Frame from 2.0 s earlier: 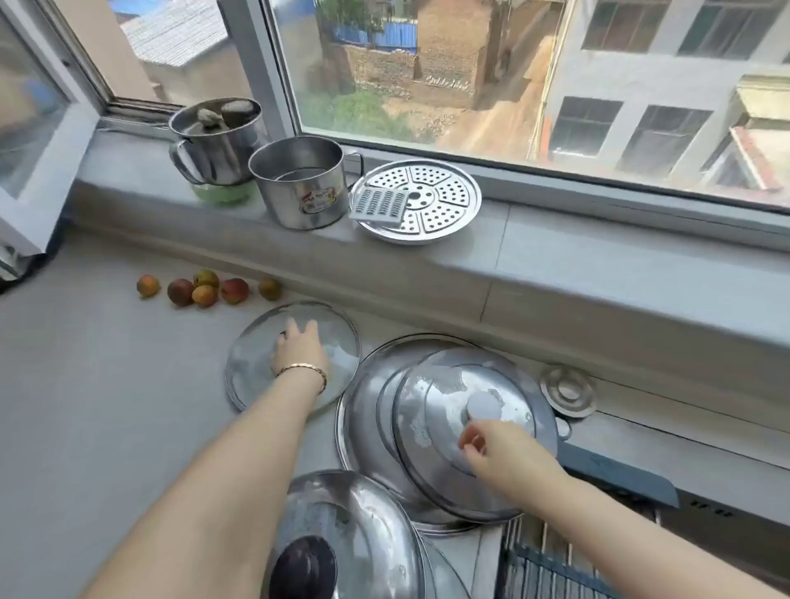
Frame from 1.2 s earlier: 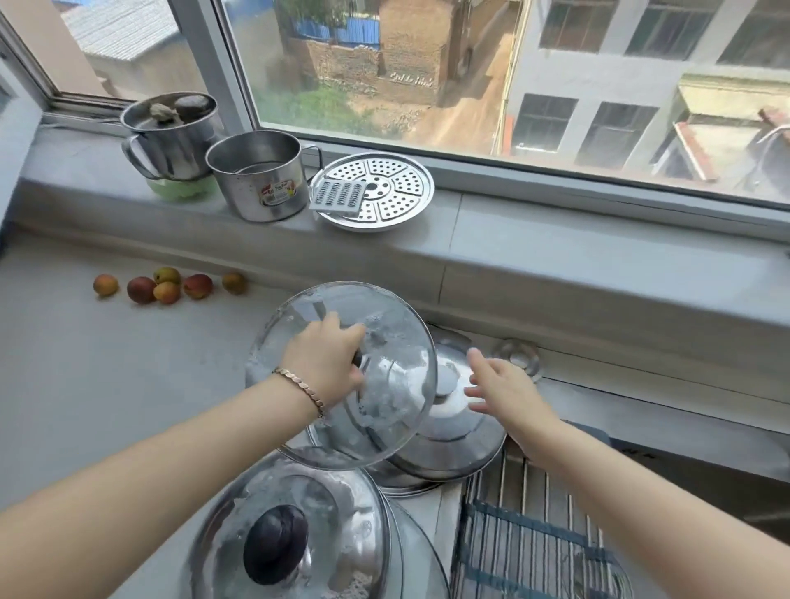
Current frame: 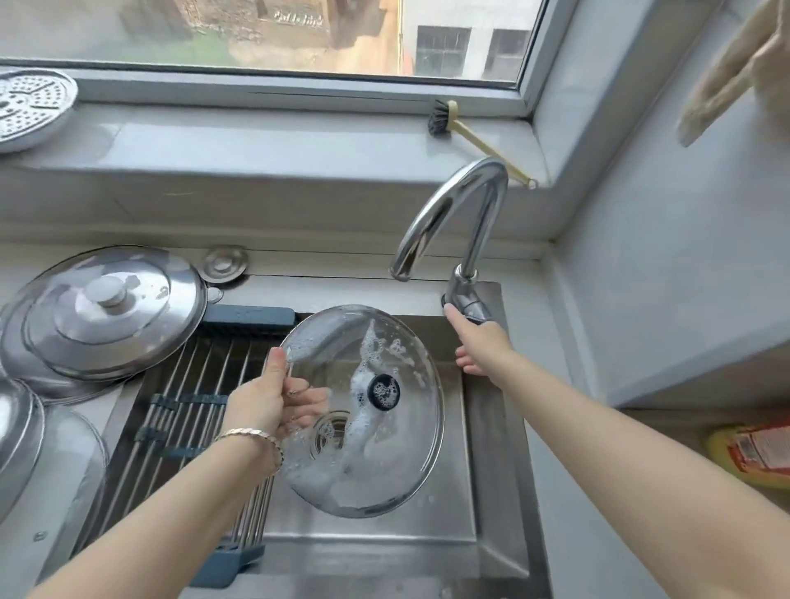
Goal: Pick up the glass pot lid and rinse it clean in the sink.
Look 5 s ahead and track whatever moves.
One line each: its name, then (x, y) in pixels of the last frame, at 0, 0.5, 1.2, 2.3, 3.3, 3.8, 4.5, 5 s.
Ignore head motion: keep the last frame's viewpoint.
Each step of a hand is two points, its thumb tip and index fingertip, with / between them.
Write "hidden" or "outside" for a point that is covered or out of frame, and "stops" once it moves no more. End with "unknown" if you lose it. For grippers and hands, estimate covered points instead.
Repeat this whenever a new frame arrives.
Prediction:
glass pot lid with black knob: (358, 410) (379, 381) (369, 382) (317, 375) (359, 402) (344, 395) (311, 362) (317, 379)
left hand: (279, 345)/(304, 385) (305, 320)/(324, 357) (285, 321)/(309, 358) (219, 342)/(259, 373) (260, 335)/(299, 369) (257, 334)/(295, 378) (201, 345)/(250, 368) (209, 354)/(261, 381)
right hand: (444, 305)/(449, 330) (467, 322)/(463, 332) (388, 329)/(398, 337) (358, 351)/(399, 316) (266, 383)/(271, 325) (272, 356)/(299, 311) (335, 387)/(339, 344) (359, 369)/(397, 336)

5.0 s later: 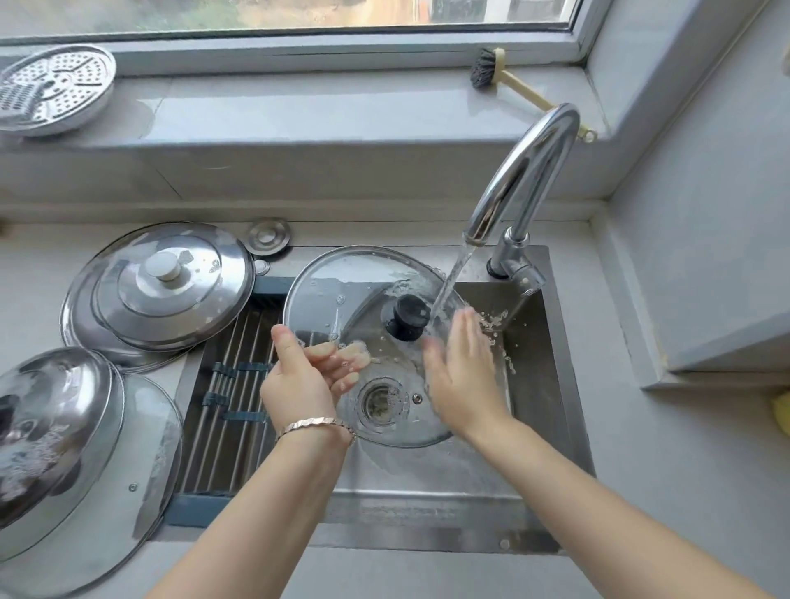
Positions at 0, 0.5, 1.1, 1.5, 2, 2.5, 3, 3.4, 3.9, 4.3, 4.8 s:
glass pot lid with black knob: (385, 345) (436, 373) (444, 384) (442, 368) (427, 365) (438, 388) (384, 322) (378, 372) (412, 360) (436, 366) (366, 332)
left hand: (282, 321)/(332, 347) (329, 358)/(368, 380) (375, 341)/(387, 360) (361, 345)/(379, 338) (341, 334)/(365, 332) (351, 342)/(375, 346) (348, 294)/(359, 272) (327, 322)/(340, 327) (332, 321)/(349, 319) (360, 322)/(377, 325) (322, 273)/(327, 285)
right hand: (422, 335)/(454, 302) (497, 318)/(486, 330) (395, 440)/(389, 430) (363, 385)/(379, 319) (375, 417)/(355, 363) (394, 343)/(402, 288) (456, 399)/(450, 401) (392, 389)/(422, 352) (354, 407)/(341, 346) (355, 354)/(354, 289) (473, 374)/(467, 364)

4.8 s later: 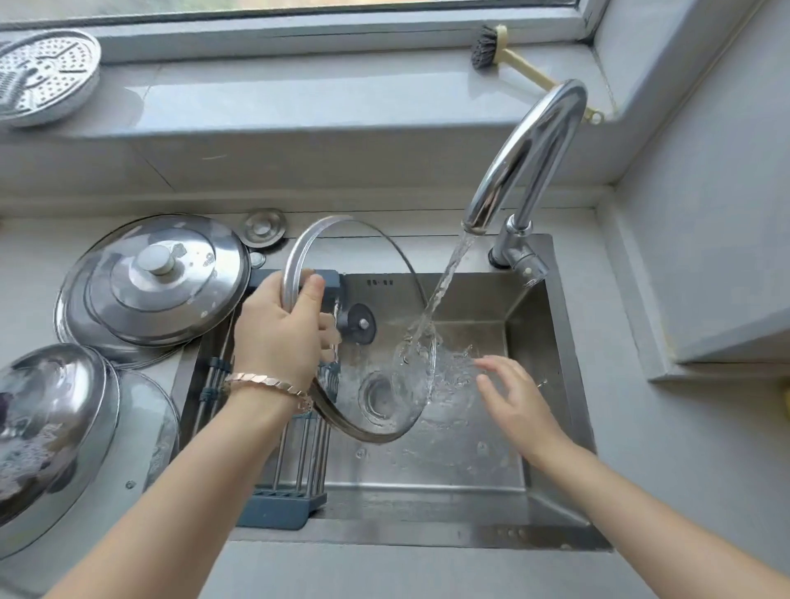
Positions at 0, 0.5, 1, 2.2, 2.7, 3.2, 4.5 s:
glass pot lid with black knob: (360, 327) (433, 369) (425, 357) (456, 363) (394, 361) (387, 348) (387, 383)
left hand: (314, 266)/(319, 279) (354, 395)/(357, 382) (355, 345)/(338, 301) (356, 364)/(393, 375) (343, 399)/(365, 405) (332, 300)/(343, 320) (378, 329)/(364, 358)
right hand: (475, 368)/(468, 358) (501, 303)/(487, 303) (510, 329)/(495, 325) (539, 321)/(518, 325) (432, 281)/(427, 305) (454, 367)/(448, 379) (418, 385)/(417, 368)

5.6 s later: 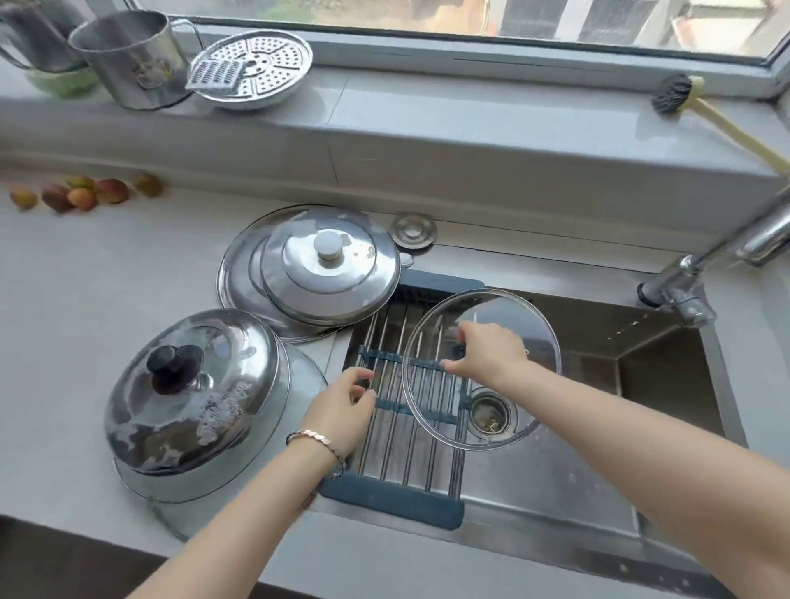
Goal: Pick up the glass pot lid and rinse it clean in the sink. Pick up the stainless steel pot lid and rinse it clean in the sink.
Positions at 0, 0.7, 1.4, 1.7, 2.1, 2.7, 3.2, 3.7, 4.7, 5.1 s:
glass pot lid with black knob: (481, 368) (428, 359) (435, 363) stops
domed stainless steel lid with dark knob: (191, 390) (191, 390) (204, 387) (243, 360) (459, 397) (596, 432) (564, 375) (586, 370) (597, 390) (602, 392)
chrome faucet handle: (693, 309) (693, 309) (693, 309) (693, 309) (693, 309) (693, 309) (689, 305) (706, 311) (730, 310) (730, 310)
left hand: (370, 387)/(377, 372) (359, 363)/(368, 354) (188, 362)/(171, 316) (229, 338)/(217, 316) (488, 378)/(471, 344) (552, 347)/(557, 374) (558, 307)/(540, 340) (573, 299)/(559, 337) (558, 310)/(589, 363) (572, 309)/(598, 362)
right hand: (439, 357)/(460, 341) (403, 354)/(427, 327) (353, 376)/(360, 369) (348, 336)/(352, 356) (527, 334)/(507, 356) (701, 363)/(682, 395) (687, 307)/(671, 321) (699, 323)/(693, 338) (576, 307)/(600, 280) (590, 298)/(585, 268)

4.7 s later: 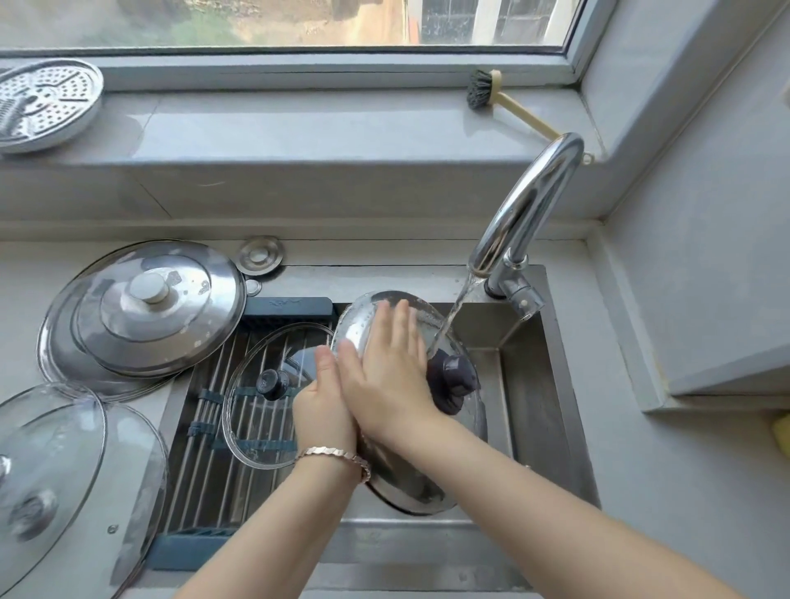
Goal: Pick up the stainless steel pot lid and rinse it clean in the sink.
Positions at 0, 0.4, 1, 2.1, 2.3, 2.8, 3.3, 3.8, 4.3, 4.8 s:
domed stainless steel lid with dark knob: (413, 403) (413, 408) (441, 432) (372, 360) (378, 367) (385, 381) (426, 429) (380, 405) (377, 408) (381, 398)
left hand: (325, 338)/(360, 390) (338, 335)/(362, 388) (367, 349)/(382, 401) (270, 335)/(304, 347) (278, 332)/(315, 352) (281, 333)/(320, 347) (336, 336)/(366, 376) (279, 337)/(310, 371) (281, 337)/(312, 371) (314, 320)/(331, 354)
right hand: (346, 331)/(388, 294) (361, 319)/(372, 284) (411, 315)/(398, 311) (398, 372)/(427, 336) (371, 398)/(412, 349) (437, 353)/(453, 325) (362, 331)/(346, 309) (436, 367)/(446, 341) (409, 324)/(417, 373) (442, 323)/(431, 359)

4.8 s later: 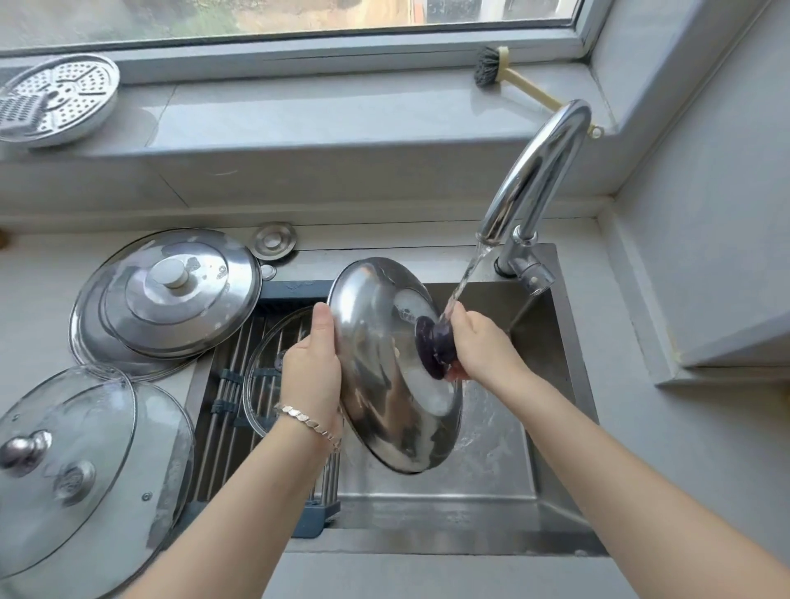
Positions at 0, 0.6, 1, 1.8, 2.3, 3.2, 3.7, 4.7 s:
domed stainless steel lid with dark knob: (395, 364) (498, 407) (491, 422) (476, 417) (458, 422) (382, 421) (458, 427) (407, 373)
left hand: (330, 291)/(347, 326) (422, 327)/(457, 343) (400, 366)/(397, 406) (356, 352)/(361, 411) (359, 374)/(360, 414) (315, 332)/(307, 382) (342, 354)/(352, 409) (320, 314)/(329, 375)
right hand: (452, 297)/(442, 333) (551, 364)/(515, 326) (575, 388)/(547, 354) (429, 399)/(443, 323) (399, 428)/(405, 350) (422, 447)/(436, 398) (375, 430)/(368, 360) (426, 414)/(458, 363)

